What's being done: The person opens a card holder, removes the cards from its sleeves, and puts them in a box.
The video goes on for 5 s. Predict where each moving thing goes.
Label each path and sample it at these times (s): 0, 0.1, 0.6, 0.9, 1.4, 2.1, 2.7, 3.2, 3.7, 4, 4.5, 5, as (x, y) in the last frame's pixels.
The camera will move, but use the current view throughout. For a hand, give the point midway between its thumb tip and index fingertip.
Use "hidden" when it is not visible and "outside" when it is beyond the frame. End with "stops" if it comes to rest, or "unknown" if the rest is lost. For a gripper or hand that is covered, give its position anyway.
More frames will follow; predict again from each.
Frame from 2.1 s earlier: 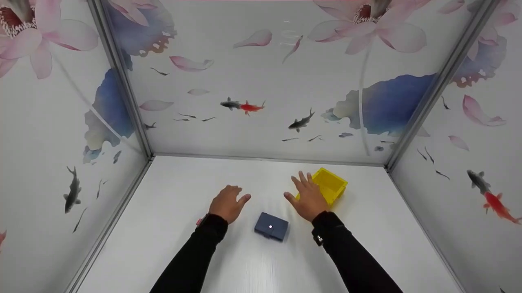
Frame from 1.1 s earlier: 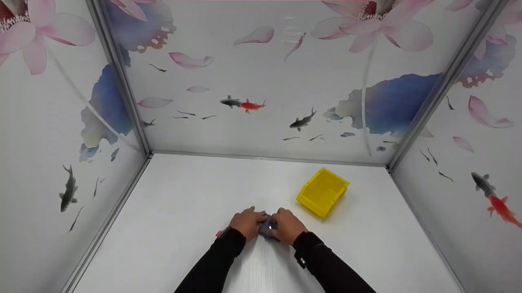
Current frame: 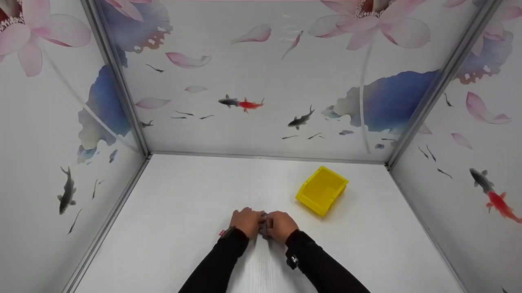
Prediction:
blue card holder: (264, 225) (264, 226) (269, 226) (268, 226) (268, 230) (262, 226) (263, 225) (264, 222) (265, 223) (268, 226) (272, 230) (275, 231)
left hand: (267, 219) (266, 219) (265, 230) (263, 233) (266, 231) (252, 216) (258, 224) (265, 230) (268, 231) (268, 234) (262, 228) (265, 235)
right hand: (274, 231) (274, 231) (273, 245) (277, 247) (282, 246) (286, 243) (285, 243) (286, 243) (281, 235) (278, 230) (279, 237) (280, 243)

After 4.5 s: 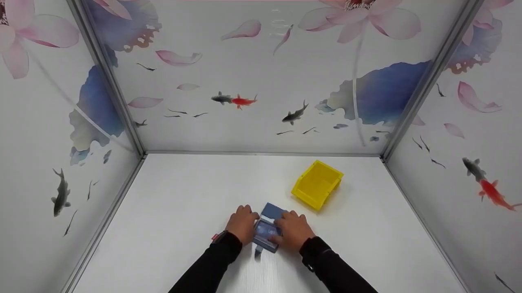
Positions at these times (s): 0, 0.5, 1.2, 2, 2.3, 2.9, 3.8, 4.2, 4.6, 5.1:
blue bank card: (265, 233) (267, 231) (265, 230) (266, 231) (267, 230) (272, 228) (303, 192) (309, 185) stops
left hand: (259, 223) (261, 230) (266, 239) stops
right hand: (276, 232) (277, 238) (278, 234) (276, 232) (279, 232) (283, 229) (311, 194) (316, 187) stops

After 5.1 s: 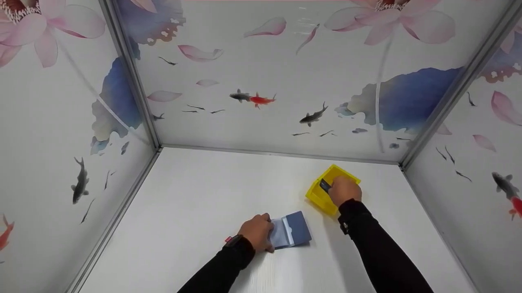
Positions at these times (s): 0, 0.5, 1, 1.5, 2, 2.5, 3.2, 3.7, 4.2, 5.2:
blue bank card: (325, 186) (321, 195) (320, 194) (323, 196) stops
right hand: (336, 191) (332, 195) (331, 196) (312, 197) (290, 220) (277, 237) (278, 234) (279, 232) (282, 223) (295, 229)

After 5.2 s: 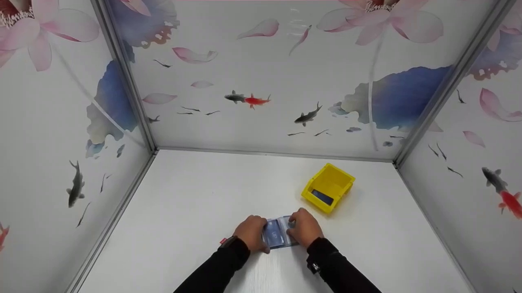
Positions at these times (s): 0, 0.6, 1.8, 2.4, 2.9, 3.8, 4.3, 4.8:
blue bank card: (273, 233) (273, 233) (274, 232) (277, 230) (280, 228) (294, 210) (310, 196) (323, 187)
right hand: (291, 227) (284, 230) (282, 232) (285, 229) (289, 226) (303, 209) (318, 196) (330, 188)

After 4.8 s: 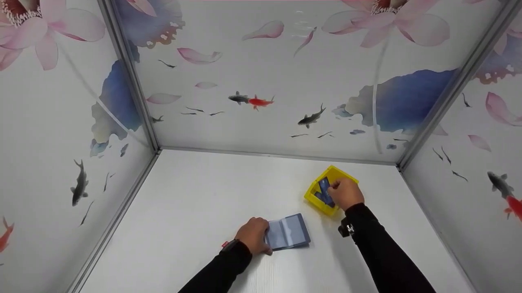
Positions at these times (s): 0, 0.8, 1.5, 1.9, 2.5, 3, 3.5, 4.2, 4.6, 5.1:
right hand: (333, 191) (333, 193) (331, 197) (331, 197) (331, 196) (328, 196) (303, 204) (277, 234) (276, 235) (278, 230)

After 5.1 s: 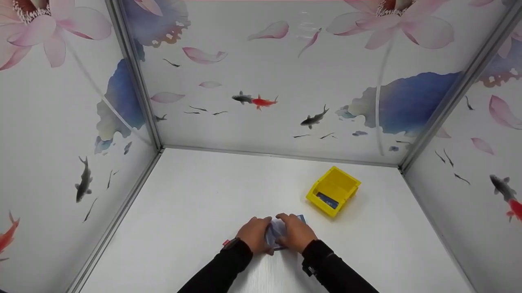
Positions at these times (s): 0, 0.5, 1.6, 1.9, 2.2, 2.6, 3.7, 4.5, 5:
blue bank card: hidden (277, 234) (277, 234) (277, 234) (277, 234) (277, 234) (279, 233) (284, 230) (293, 223)
right hand: (280, 230) (289, 227) (300, 233) (299, 229) (295, 231) (287, 232) (287, 232) (293, 230) (301, 220)

